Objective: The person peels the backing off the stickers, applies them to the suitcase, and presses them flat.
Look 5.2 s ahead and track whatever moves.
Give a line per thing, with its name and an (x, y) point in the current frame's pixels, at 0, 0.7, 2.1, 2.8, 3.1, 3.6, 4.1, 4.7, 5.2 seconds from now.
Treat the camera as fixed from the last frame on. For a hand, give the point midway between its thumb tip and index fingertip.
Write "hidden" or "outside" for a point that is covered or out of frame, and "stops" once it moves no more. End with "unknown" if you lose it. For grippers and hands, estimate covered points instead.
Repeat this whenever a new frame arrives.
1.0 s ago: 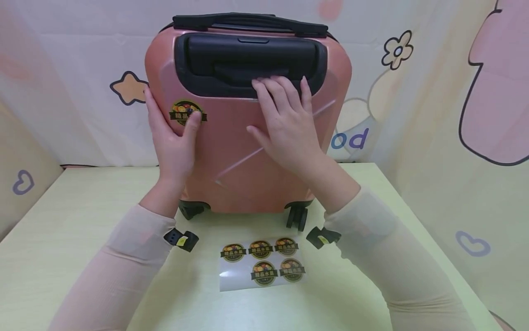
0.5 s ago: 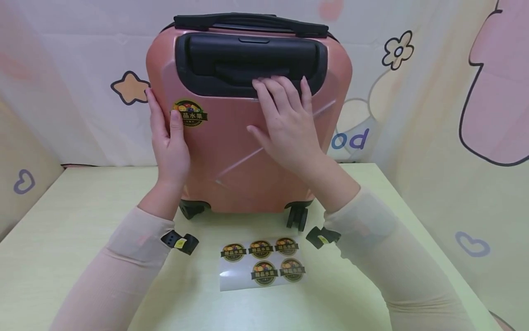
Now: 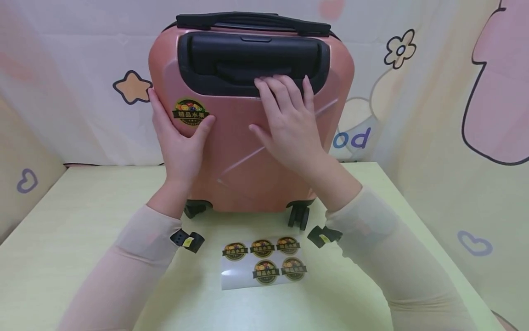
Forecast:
white sticker backing sheet: (263, 262) (263, 262) (263, 262) (261, 260) (263, 259) (264, 254) (266, 254) (267, 252) (266, 249)
round black and gold fruit sticker: (236, 251) (236, 251) (236, 251) (236, 251) (239, 247) (243, 237) (249, 235) (248, 233) (247, 230)
round black and gold fruit sticker: (265, 271) (265, 271) (265, 271) (265, 271) (269, 273) (270, 268) (275, 269) (274, 265) (275, 259)
left hand: (188, 106) (187, 109) (217, 230) (221, 234) (225, 232) (238, 234) (247, 239) stops

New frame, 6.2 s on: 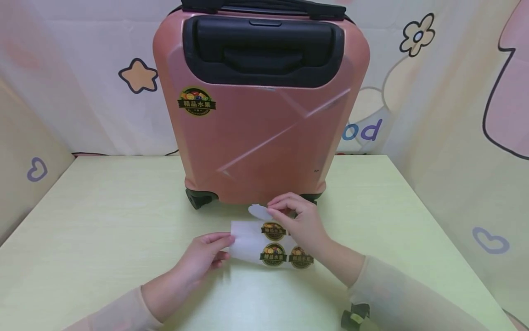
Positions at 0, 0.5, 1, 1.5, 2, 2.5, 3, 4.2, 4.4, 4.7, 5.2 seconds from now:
round black and gold fruit sticker: (261, 212) (261, 213) (251, 218) (256, 207) (254, 205) (269, 169) (265, 118) (257, 109) stops
left hand: (240, 232) (233, 237) (244, 218) (250, 213) (247, 209) (218, 177) (204, 105) (210, 90) (209, 90) (207, 88) (253, 97)
right hand: (271, 209) (271, 210) (262, 218) (258, 220) (269, 203) (286, 173) (284, 126) (275, 116) stops

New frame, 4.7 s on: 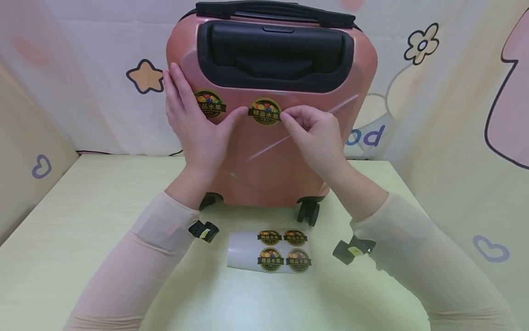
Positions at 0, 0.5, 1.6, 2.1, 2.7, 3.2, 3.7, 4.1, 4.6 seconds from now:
left hand: (217, 91) (263, 101) (265, 106) (264, 101) (265, 92) (272, 105) (275, 92) stops
right hand: (283, 120) (284, 118) (284, 121) (285, 121) (291, 117) (290, 96) stops

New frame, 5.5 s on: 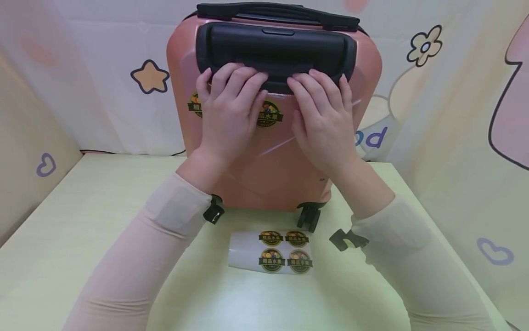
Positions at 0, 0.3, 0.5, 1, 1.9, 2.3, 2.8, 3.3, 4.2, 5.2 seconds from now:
left hand: (271, 89) (277, 101) (273, 92) (276, 100) (271, 89) (276, 102) (273, 101) (272, 98) (265, 91) (267, 106)

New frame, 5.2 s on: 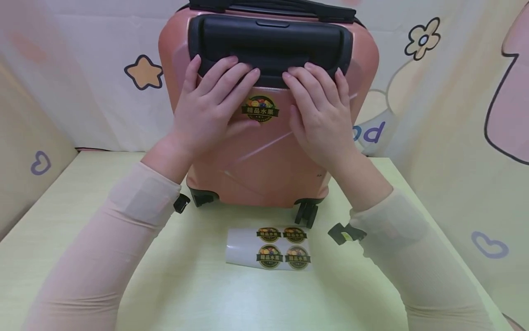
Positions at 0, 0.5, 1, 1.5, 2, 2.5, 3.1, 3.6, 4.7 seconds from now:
left hand: (262, 101) (255, 91) (257, 96) (256, 98) (252, 94) (253, 107) (259, 188) (249, 215) (250, 244)

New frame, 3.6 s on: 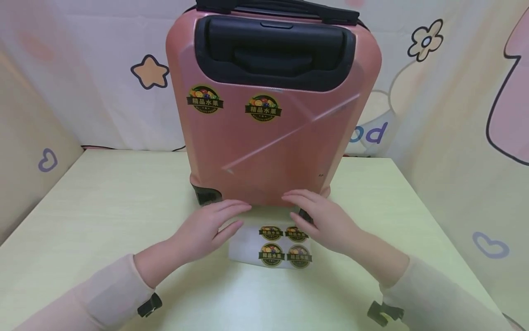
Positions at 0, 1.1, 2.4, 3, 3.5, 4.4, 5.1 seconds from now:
white sticker backing sheet: (270, 246) (269, 247) (265, 227) (263, 224) (263, 229) (262, 228) (265, 232)
round black and gold fruit sticker: (272, 255) (272, 254) (268, 232) (266, 230) (269, 231) (268, 230) (275, 223)
left hand: (251, 212) (252, 242) (269, 235) (265, 232) (268, 232) (270, 233) (268, 240)
right hand: (287, 205) (278, 242) (277, 231) (274, 233) (270, 232) (271, 233) (279, 216)

